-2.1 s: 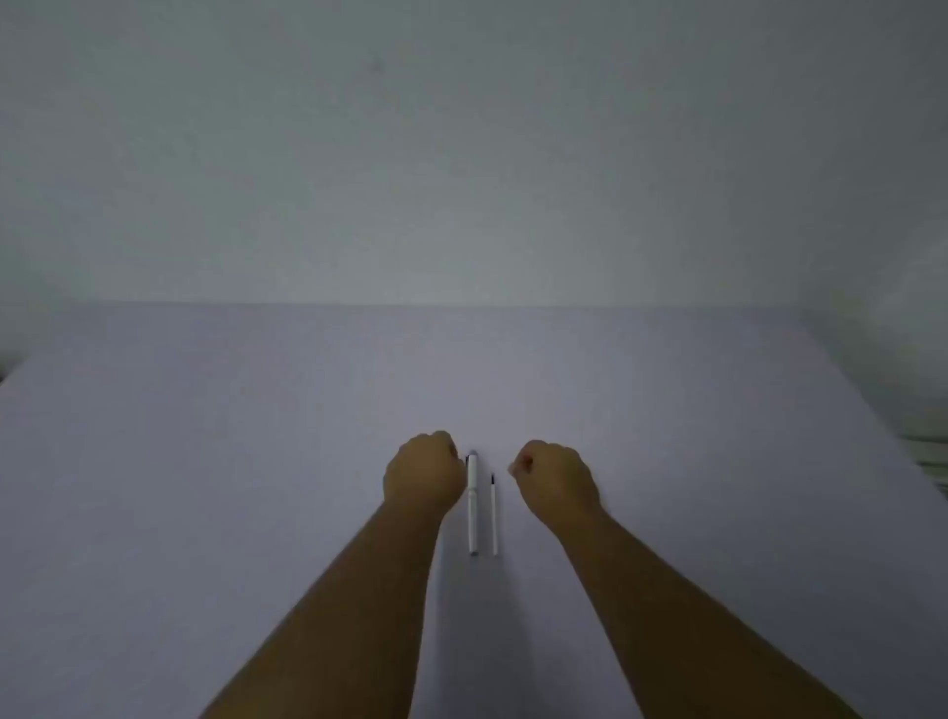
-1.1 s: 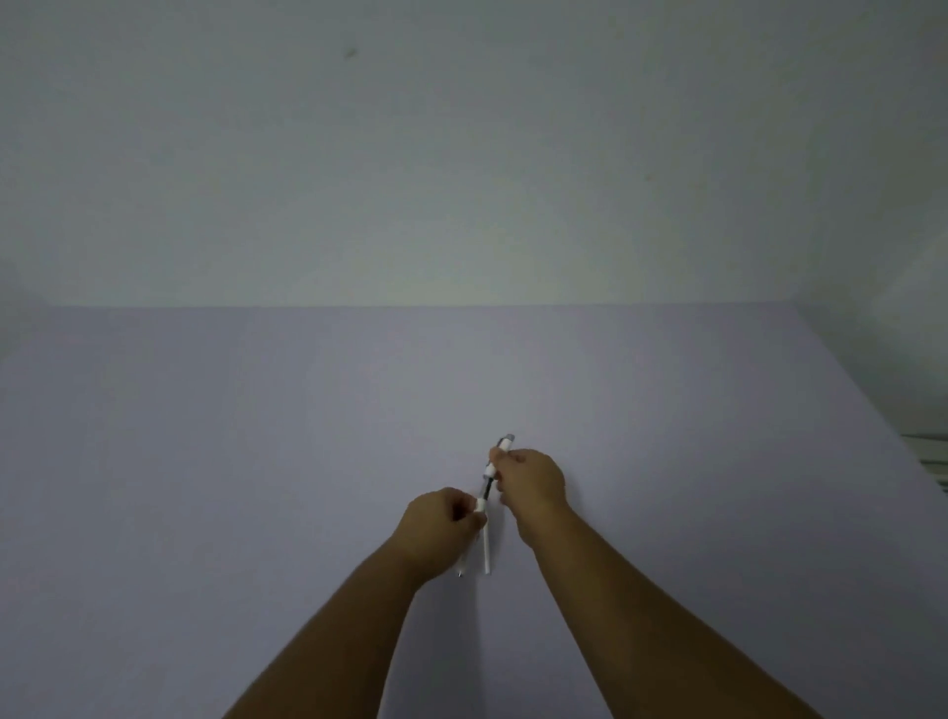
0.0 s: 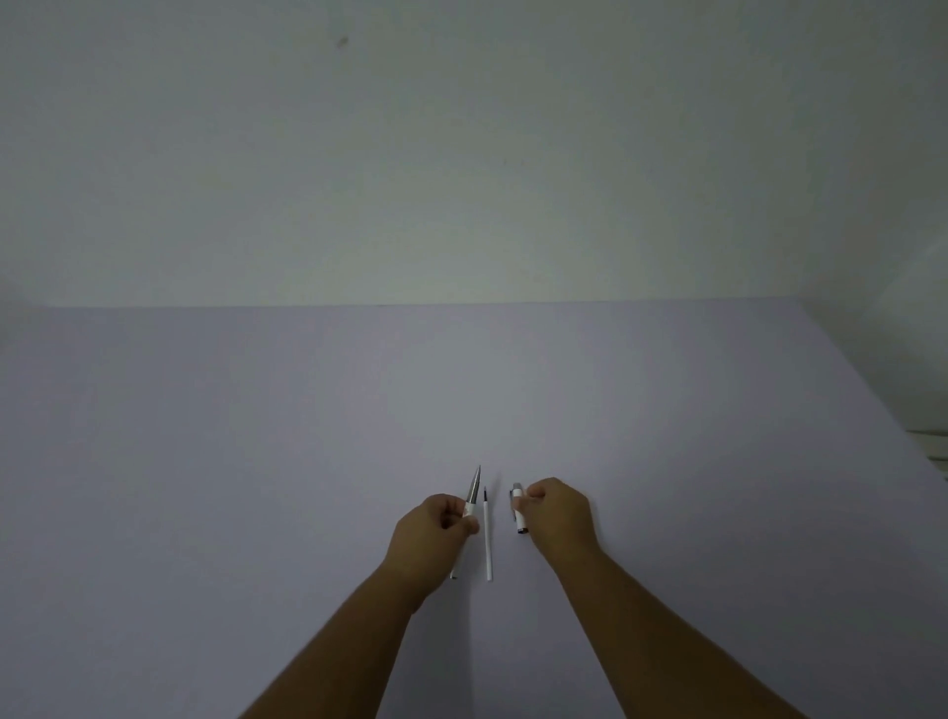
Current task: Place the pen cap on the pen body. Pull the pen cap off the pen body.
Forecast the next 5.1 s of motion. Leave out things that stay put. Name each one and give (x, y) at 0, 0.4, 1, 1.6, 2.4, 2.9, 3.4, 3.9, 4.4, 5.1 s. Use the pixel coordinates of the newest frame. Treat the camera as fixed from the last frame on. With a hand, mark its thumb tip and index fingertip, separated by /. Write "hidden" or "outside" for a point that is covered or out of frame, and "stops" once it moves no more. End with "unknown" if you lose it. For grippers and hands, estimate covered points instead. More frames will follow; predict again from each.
white pen barrel: (462, 540) (475, 510) (481, 501) (487, 498) (491, 495) (491, 493) (488, 497) (475, 502) (475, 506) (492, 495)
silver pen tip section: (474, 486) (489, 492) (501, 483) (511, 476) (518, 470) (513, 471) (524, 450) (541, 515) (536, 511) (530, 509)
clear refill with dark ink: hidden hidden hidden hidden hidden hidden (506, 480) (490, 483) (489, 488) (544, 451)
left hand: (472, 517)/(469, 514) (474, 503)/(484, 507) (480, 491)/(494, 504) (486, 489)/(499, 504) (488, 490)/(499, 508) (490, 486)/(498, 505) (483, 487)/(509, 482) (471, 496)/(489, 486) (472, 502)/(489, 492) (490, 489)/(503, 482)
right hand: (520, 488)/(526, 501) (483, 474)/(492, 496) (491, 475)/(495, 481) (494, 470)/(493, 469) (510, 476)/(504, 463) (507, 462)/(506, 474) (519, 435)/(515, 436) (538, 502)/(538, 501) (534, 499)/(541, 495) (564, 429)/(563, 432)

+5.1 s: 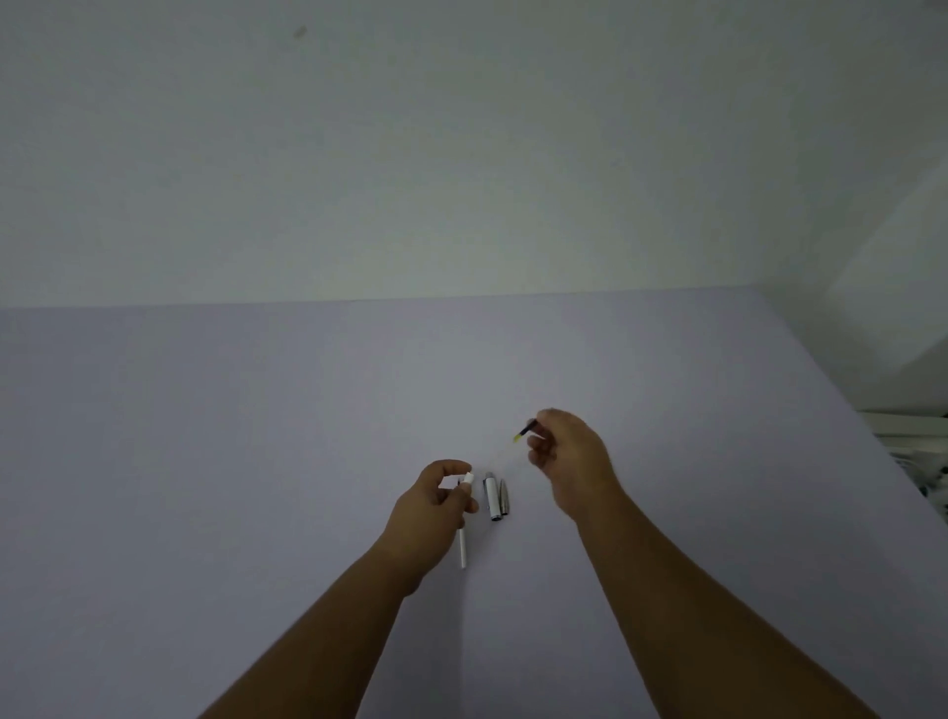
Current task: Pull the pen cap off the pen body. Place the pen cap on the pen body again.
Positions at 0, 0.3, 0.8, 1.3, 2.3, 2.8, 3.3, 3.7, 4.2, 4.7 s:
white pen barrel: (465, 483) (447, 490) (443, 493) (427, 490) (459, 508) (457, 498) (446, 490) (448, 495) (457, 498) (464, 498)
silver pen tip section: (504, 498) (504, 498) (504, 498) (504, 498) (504, 498) (504, 498) (506, 458) (508, 423) (487, 449) (490, 467)
white pen refill: (462, 537) (462, 537) (462, 537) (463, 516) (486, 471) (476, 472) (458, 465) (463, 469) (470, 478) hidden
clear refill with dark ink: (515, 439) (532, 509) stops
left hand: (464, 478)/(476, 470) (442, 490)/(454, 478) (439, 499)/(452, 486) (434, 490)/(432, 478) (462, 512)/(464, 501) (467, 495)/(472, 471) (454, 491)/(460, 474) (457, 492)/(464, 472) (467, 495)/(471, 473) (472, 499)/(472, 497)
right hand: (535, 418)/(534, 420) (525, 473)/(530, 493) (526, 473)/(531, 489) (465, 522)/(473, 524) (476, 482)/(469, 485) (497, 447)/(490, 454) (510, 478)/(518, 495) (512, 411)/(502, 420) (490, 440)/(489, 438) (479, 453)/(484, 461)

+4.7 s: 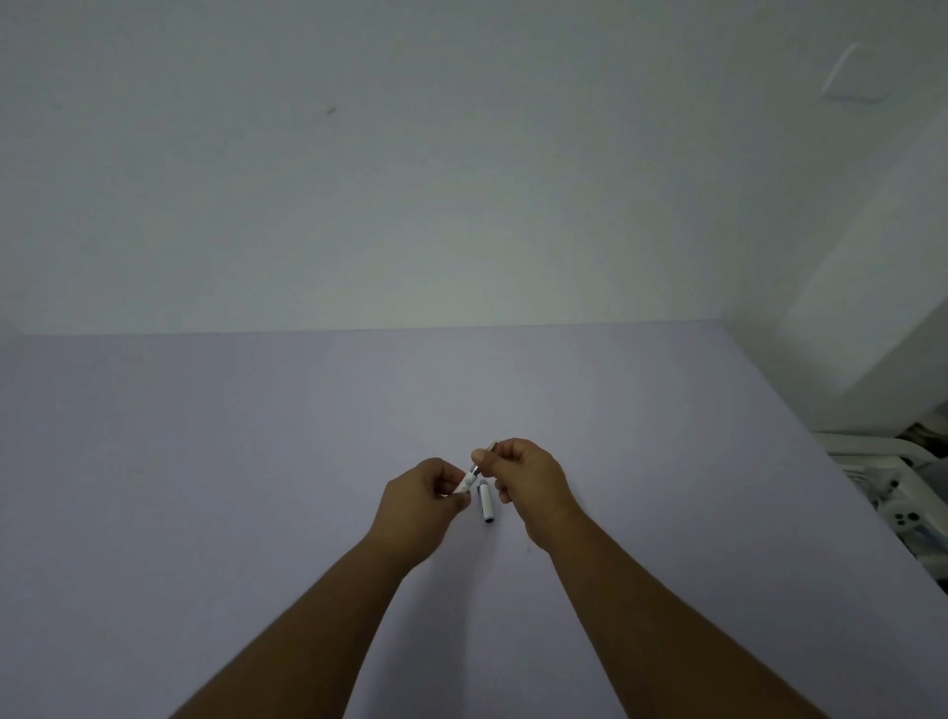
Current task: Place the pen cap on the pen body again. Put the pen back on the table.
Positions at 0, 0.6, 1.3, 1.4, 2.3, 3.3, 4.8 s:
white pen barrel: (461, 489) (457, 478) (459, 476) (463, 476) (470, 479) (475, 477) (442, 500)
silver pen tip section: (483, 461) (480, 453) (478, 451) (485, 450) (491, 452) (496, 450) (447, 446)
right hand: (474, 450)/(478, 458) (465, 436)/(473, 458) (476, 438)/(470, 442) (474, 439)/(478, 454) (472, 436)/(492, 462) (475, 433)/(501, 462) (480, 484)/(492, 487)

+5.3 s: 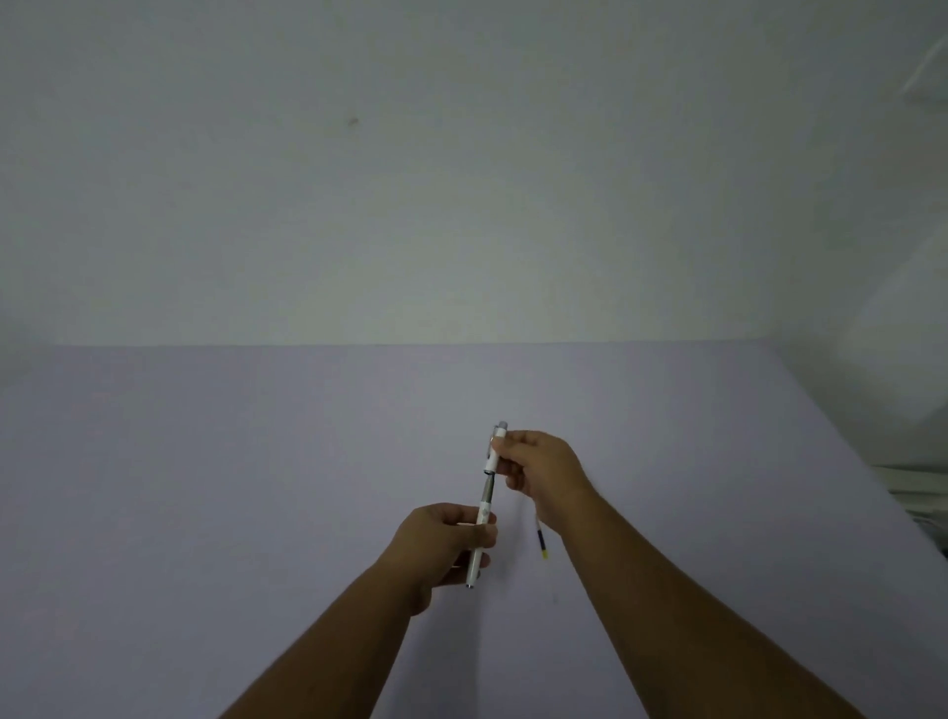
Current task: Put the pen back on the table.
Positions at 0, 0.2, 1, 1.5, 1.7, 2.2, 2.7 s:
white pen barrel: (478, 546) (478, 544) (477, 549) (489, 564) (493, 569) stops
white pen cap with clip: (496, 448) (490, 467) (487, 477) (488, 506) (493, 515) stops
clear refill with dark ink: (545, 556) (545, 556) (545, 556) (541, 539) (537, 543) (522, 542) (522, 543)
left hand: (491, 533)/(495, 525) (490, 529)/(494, 525) (490, 534)/(495, 529) (500, 547)/(488, 543) (505, 551)/(492, 547) (505, 552)/(494, 552) (500, 541)/(488, 551)
right hand: (492, 442)/(491, 446) (484, 462)/(481, 467) (487, 463)/(483, 477) (546, 548)/(548, 544) (543, 548)/(541, 540) (525, 551)/(524, 545) (525, 549)/(525, 547)

